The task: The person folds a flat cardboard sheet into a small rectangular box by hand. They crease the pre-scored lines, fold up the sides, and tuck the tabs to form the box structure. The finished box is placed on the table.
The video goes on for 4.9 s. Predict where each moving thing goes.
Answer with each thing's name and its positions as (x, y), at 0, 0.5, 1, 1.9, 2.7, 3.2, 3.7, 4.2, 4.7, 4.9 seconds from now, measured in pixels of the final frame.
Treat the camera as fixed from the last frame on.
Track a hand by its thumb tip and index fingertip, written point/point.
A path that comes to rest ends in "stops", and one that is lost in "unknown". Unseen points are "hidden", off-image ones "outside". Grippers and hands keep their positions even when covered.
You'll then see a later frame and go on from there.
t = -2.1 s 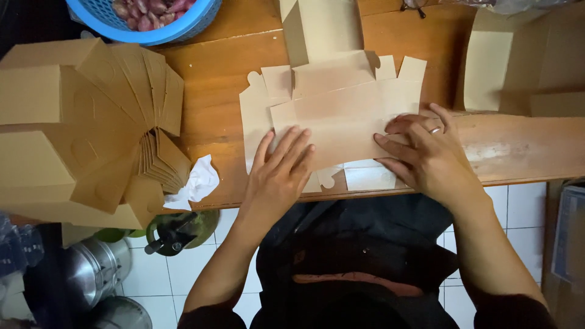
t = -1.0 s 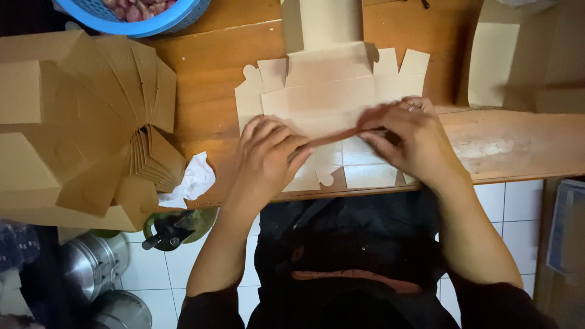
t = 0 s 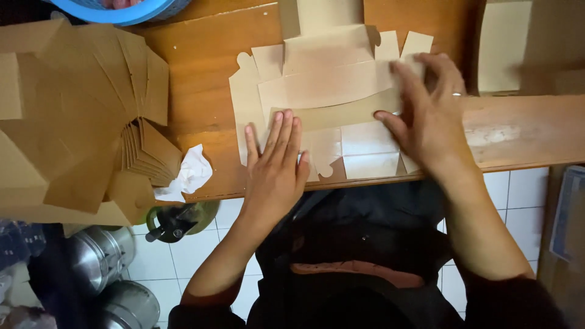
brown cardboard box blank: (329, 78) (330, 70) (340, 79) (343, 91) (335, 104) (341, 119) (348, 128) (341, 120) (349, 88) (345, 63)
left hand: (306, 153)/(297, 120) (271, 151)/(274, 111) (275, 139)/(263, 95) (287, 115)/(297, 113) (271, 165)/(289, 131) (288, 154)/(296, 143) (255, 145)/(318, 127) (286, 121)/(294, 125) (303, 125)/(286, 130) (310, 111)/(282, 120)
right hand: (376, 114)/(396, 66) (392, 132)/(400, 141) (391, 154)/(378, 119) (414, 107)/(392, 87) (394, 123)/(383, 115) (405, 124)/(399, 128) (416, 135)/(387, 151) (425, 114)/(391, 111) (374, 129)/(382, 113) (367, 104)/(388, 105)

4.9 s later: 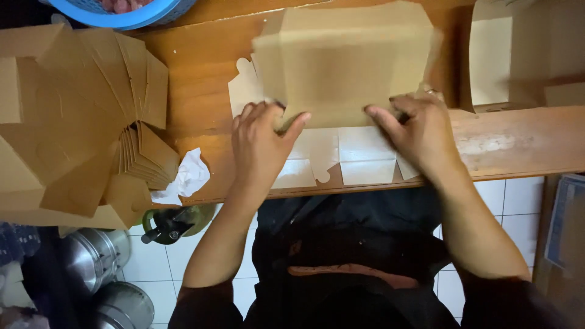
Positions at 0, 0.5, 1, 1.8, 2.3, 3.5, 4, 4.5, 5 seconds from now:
brown cardboard box blank: (346, 71) (340, 71) (345, 73) (348, 96) (346, 95) (349, 96) (357, 99) (356, 103) (351, 112)
left hand: (310, 117)/(282, 126) (346, 140)/(344, 108) (356, 153)/(341, 114) (376, 153)/(360, 127) (342, 139)/(335, 103) (355, 116)/(334, 95) (350, 111)/(339, 95) (352, 110)/(340, 104) (354, 124)/(341, 101)
right hand: (367, 111)/(387, 113) (349, 113)/(363, 111) (352, 90)/(402, 32) (378, 114)/(368, 119) (358, 138)/(354, 129) (360, 111)/(369, 85) (399, 56)/(397, 50) (388, 73)/(380, 54) (384, 96)/(374, 82)

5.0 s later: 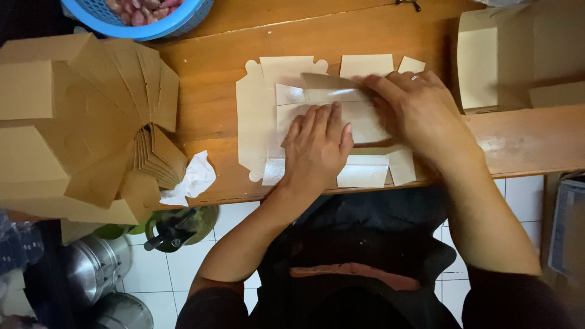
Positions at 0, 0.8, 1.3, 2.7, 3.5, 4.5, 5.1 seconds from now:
brown cardboard box blank: (347, 114) (344, 123) (341, 120) (319, 92) (305, 93) (288, 93) (310, 78)
left hand: (351, 125)/(339, 104) (330, 112)/(326, 106) (337, 118)/(335, 100) (239, 98)/(220, 72) (335, 120)/(336, 125) (330, 126)/(334, 124) (349, 114)/(360, 96)
right hand: (378, 99)/(368, 87) (378, 114)/(370, 112) (344, 129)/(344, 95) (409, 62)/(407, 70) (392, 72)/(394, 76) (343, 119)/(364, 86) (379, 109)/(390, 80)

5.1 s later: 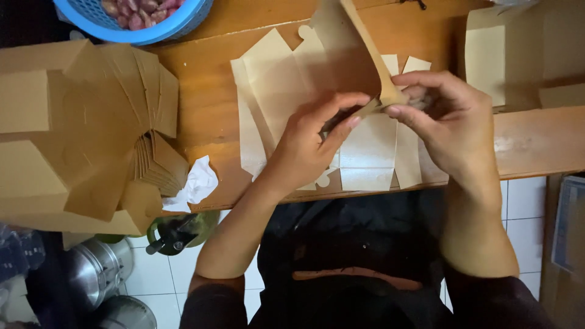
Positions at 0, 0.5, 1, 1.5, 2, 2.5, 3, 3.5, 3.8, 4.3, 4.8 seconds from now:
brown cardboard box blank: (315, 80) (313, 49) (304, 42) (295, 40) (304, 55) (299, 58) (296, 63) (295, 65) (296, 65) (298, 69) (299, 41)
left hand: (356, 118)/(367, 100) (358, 75)/(358, 42) (338, 64)/(336, 50) (306, 66)/(291, 61) (329, 66)/(317, 52) (339, 78)/(342, 75) (338, 77)/(345, 70) (340, 83)/(335, 95) (336, 81)/(327, 64) (343, 87)/(341, 83) (347, 107)/(361, 89)
right hand: (386, 112)/(398, 82) (377, 43)/(396, 29) (344, 86)/(360, 25) (339, 102)/(344, 38) (356, 75)/(358, 65) (349, 67)/(361, 60) (352, 67)/(361, 58) (350, 65)/(366, 60) (355, 70)/(354, 54) (351, 72)/(360, 65) (374, 90)/outside

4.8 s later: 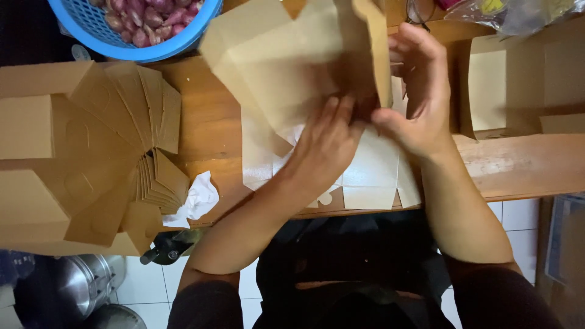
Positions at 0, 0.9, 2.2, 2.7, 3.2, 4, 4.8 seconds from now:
brown cardboard box blank: (306, 64) (272, 105) (284, 102) (302, 66) (287, 83) (295, 96) (369, 59)
left hand: (351, 128)/(365, 110) (297, 88)/(323, 97) (321, 101)/(297, 121) (332, 85)/(328, 85) (341, 100)/(337, 116) (340, 100)/(339, 95) (350, 126)/(342, 130)
right hand: (382, 118)/(407, 30) (337, 141)/(347, 120) (358, 111)/(348, 80) (354, 116)/(357, 102) (351, 98)/(369, 103) (354, 103)/(357, 89) (396, 56)/(392, 78)

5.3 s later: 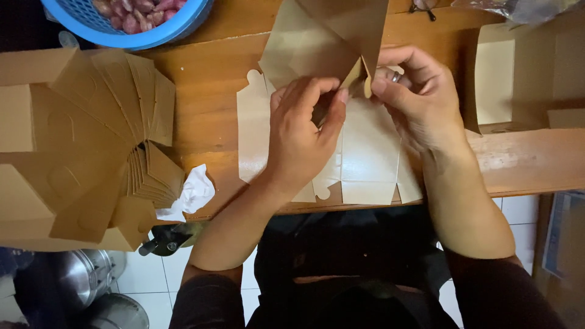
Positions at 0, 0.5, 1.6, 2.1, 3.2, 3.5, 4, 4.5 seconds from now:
brown cardboard box blank: (329, 41) (330, 43) (337, 44) (352, 45) (291, 62) (294, 61) (297, 67) (301, 67)
left hand: (341, 96)/(341, 96) (344, 96)/(340, 96) (342, 95)/(352, 73) (358, 98)/(370, 81) (338, 98)/(353, 88) (352, 105)/(356, 96) (358, 110)/(347, 104) (357, 110)/(356, 103)
right hand: (373, 85)/(377, 63) (355, 85)/(375, 66) (354, 87)/(378, 76) (400, 77)/(420, 46) (374, 92)/(373, 86) (376, 92)/(377, 86) (371, 93)/(373, 91) (382, 87)/(383, 92)

